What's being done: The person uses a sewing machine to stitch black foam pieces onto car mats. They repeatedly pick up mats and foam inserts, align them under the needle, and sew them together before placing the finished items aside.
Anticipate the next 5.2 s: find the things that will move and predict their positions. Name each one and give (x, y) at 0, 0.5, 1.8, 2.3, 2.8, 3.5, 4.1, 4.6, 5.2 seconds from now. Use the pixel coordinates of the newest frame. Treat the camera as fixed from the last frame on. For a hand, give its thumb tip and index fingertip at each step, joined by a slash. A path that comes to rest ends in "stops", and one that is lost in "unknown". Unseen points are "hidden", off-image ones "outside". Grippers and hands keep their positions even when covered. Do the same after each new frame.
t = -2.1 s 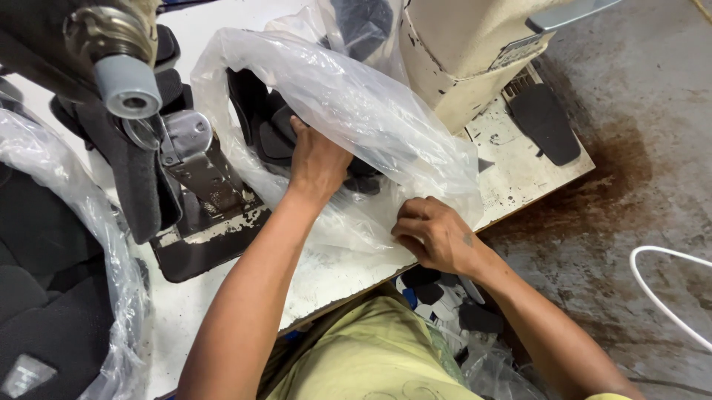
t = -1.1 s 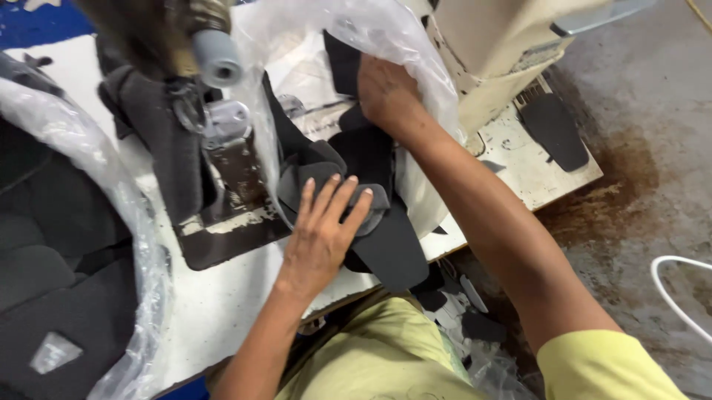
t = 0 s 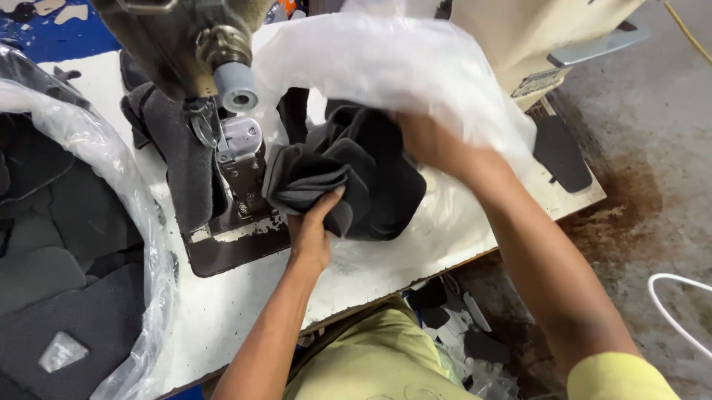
small clear plastic bag: (400, 128) (372, 148) (368, 158) stops
bunch of dark foam pieces: (345, 176) (338, 171) (319, 156) stops
light grey foam insert: hidden hidden (380, 127) (315, 255) (301, 280) (322, 250) (257, 265) (254, 267) (270, 310)
black fabric panel with logo: (78, 333) (78, 333) (78, 333) (78, 333) (87, 349) (260, 288) (249, 278) (245, 275) (267, 311)
left hand: (339, 192)/(322, 169) (355, 175)/(339, 163) (321, 248)/(291, 228) (299, 273)/(288, 261) (129, 335)/(101, 315) (254, 314)/(242, 288) (218, 283)/(250, 278) (266, 302)/(250, 274) (283, 345)/(261, 304)
right hand: (404, 108)/(402, 82) (411, 165)/(396, 147) (449, 127)/(467, 110) (335, 263)/(318, 248) (323, 283)/(301, 279) (342, 262)/(327, 254) (275, 290)/(247, 263) (274, 292)/(246, 267) (263, 287)/(268, 263)

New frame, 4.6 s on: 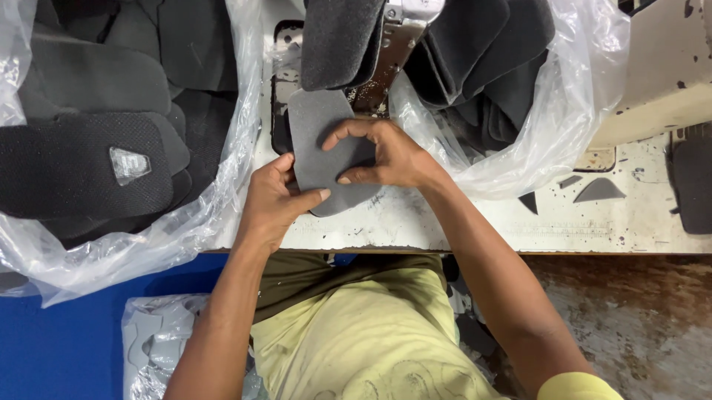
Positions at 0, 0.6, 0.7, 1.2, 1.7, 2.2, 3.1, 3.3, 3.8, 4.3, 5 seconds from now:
light grey foam insert: (332, 152) (350, 203) (343, 207) (340, 173) (370, 41) (370, 14) outside outside outside outside (329, 28)
black fabric panel with logo: (317, 156) (348, 204) (344, 208) (346, 163) hidden hidden hidden hidden hidden hidden hidden
stitched black padded panel: (339, 39) (339, 39) (339, 39) (339, 39) (339, 39) (339, 39) hidden hidden hidden hidden outside
left hand: (326, 193)/(321, 157) (337, 242)/(344, 191) (332, 249)/(351, 198) (343, 216)/(348, 156) (383, 114)/(357, 2) (349, 90)/outside (286, 30)/outside (295, 19)/outside (349, 67)/outside outside (320, 98)/(308, 61)
right hand: (342, 187)/(325, 147) (355, 174)/(372, 151) (343, 176)/(356, 141) (395, 148)/(383, 143) (411, 6)/(421, 11) (426, 7)/(435, 15) outside outside outside outside outside

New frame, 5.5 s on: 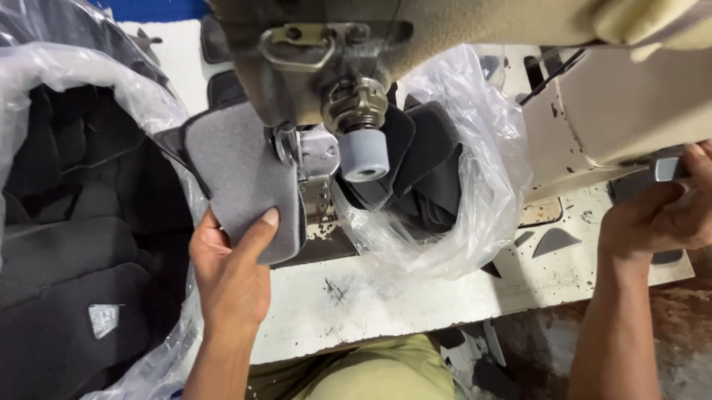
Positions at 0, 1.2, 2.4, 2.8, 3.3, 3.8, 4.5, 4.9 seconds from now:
light grey foam insert: (245, 180) (235, 155) stops
dark grey foam insert: hidden (392, 158) (373, 270) (376, 282) (326, 281) (345, 285) (340, 264) (285, 260)
black fabric panel with logo: (72, 322) (72, 322) (72, 322) (63, 325) (40, 374) (303, 255) (289, 279) (286, 270)
stitched black padded panel: (172, 144) (202, 104) (202, 104) (202, 104) (202, 104) (202, 104) hidden hidden
grey metal sewing machine lever: (679, 167) outside hidden hidden hidden hidden hidden hidden
left hand: (273, 217)/(255, 181) (391, 244)/(368, 212) (355, 297)/(325, 235) (173, 293)/(126, 255) (103, 347)/(111, 327) (296, 331)/(232, 270) (289, 317)/(286, 287) (250, 278)/(278, 276)
right hand: (693, 186)/(691, 152) (400, 210)/(403, 185) (415, 292)/(409, 274) (383, 287)/(361, 261) (329, 306)/(316, 285) (334, 258)/(333, 259) (344, 301)/(334, 278) (302, 297)/(273, 265)

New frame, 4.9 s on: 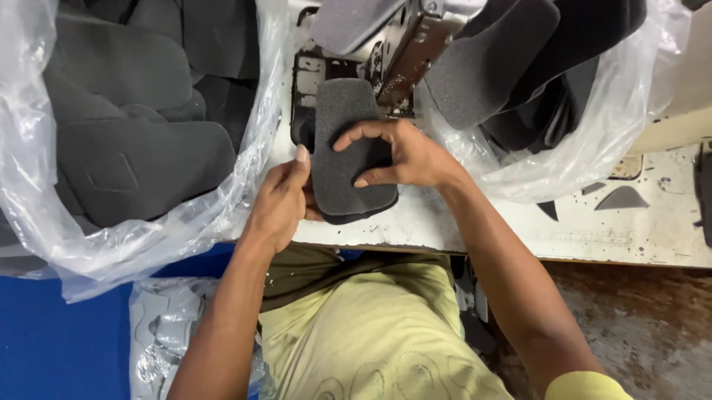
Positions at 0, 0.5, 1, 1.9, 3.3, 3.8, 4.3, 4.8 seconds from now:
dark grey foam insert: (350, 147) (350, 155) (370, 195) (395, 2) outside outside (356, 38) (374, 5)
black fabric panel with logo: (343, 161) (339, 158) (363, 192) hidden hidden hidden hidden hidden
left hand: (308, 154)/(333, 164) (339, 204)/(332, 159) (349, 244)/(358, 173) (391, 98)/outside (382, 66)/outside (387, 4)/outside (327, 112)/(313, 70) (380, 76)/(365, 22)
right hand: (359, 191)/(338, 147) (360, 196)/(334, 154) (373, 161)/(390, 142) outside unknown

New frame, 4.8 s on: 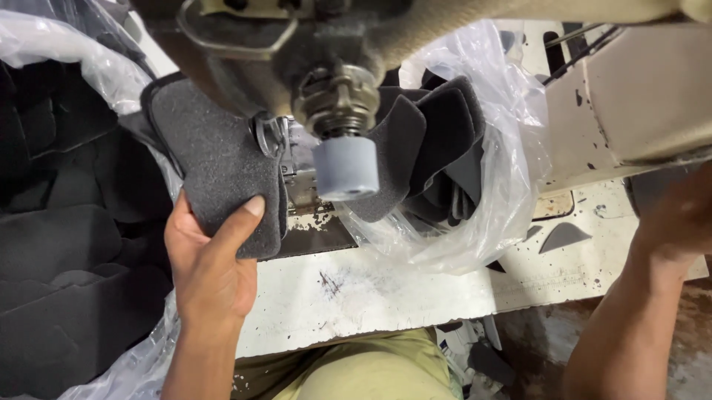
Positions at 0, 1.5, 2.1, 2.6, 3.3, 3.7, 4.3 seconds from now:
dark grey foam insert: (220, 167) (236, 134) stops
dark grey foam insert: hidden (473, 163) (436, 170) (512, 113) (395, 238) (415, 234) (308, 245)
black fabric panel with logo: (78, 322) (78, 322) (78, 322) (82, 318) (267, 248) (262, 263) (305, 253)
left hand: (258, 203)/(237, 161) (392, 253)/(379, 233) (381, 229)/(371, 203) (84, 317)/(58, 283) (243, 264)/(228, 223) (238, 285)/(228, 252) (264, 256)/(290, 257)
right hand: (691, 181)/(675, 187) (456, 213)/(446, 191) (439, 228)/(426, 210) (541, 130)/(542, 144) (405, 254)/(397, 240) (417, 254)/(415, 236) (314, 278)/(303, 241)

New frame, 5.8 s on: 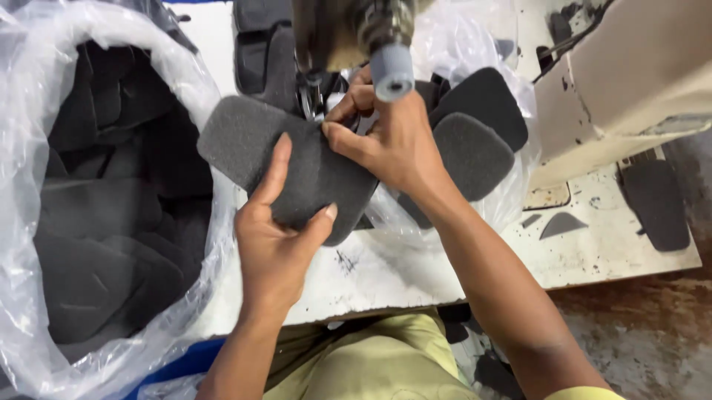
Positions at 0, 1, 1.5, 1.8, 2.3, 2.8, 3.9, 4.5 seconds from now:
dark grey foam insert: (289, 167) (266, 73) (240, 76) (240, 100) (242, 101) (283, 158) (278, 75) (269, 101)
dark grey foam insert: (467, 161) (467, 161) (467, 161) (467, 161) (467, 161) (467, 161) (461, 164) (445, 184)
left hand: (331, 213)/(291, 142) (244, 146)/(270, 94) (272, 163)/(262, 88) (300, 156)/(255, 91) (219, 126)/(138, 86) (286, 205)/(266, 171) (270, 39)/(278, 44) (88, 225)/(82, 208)

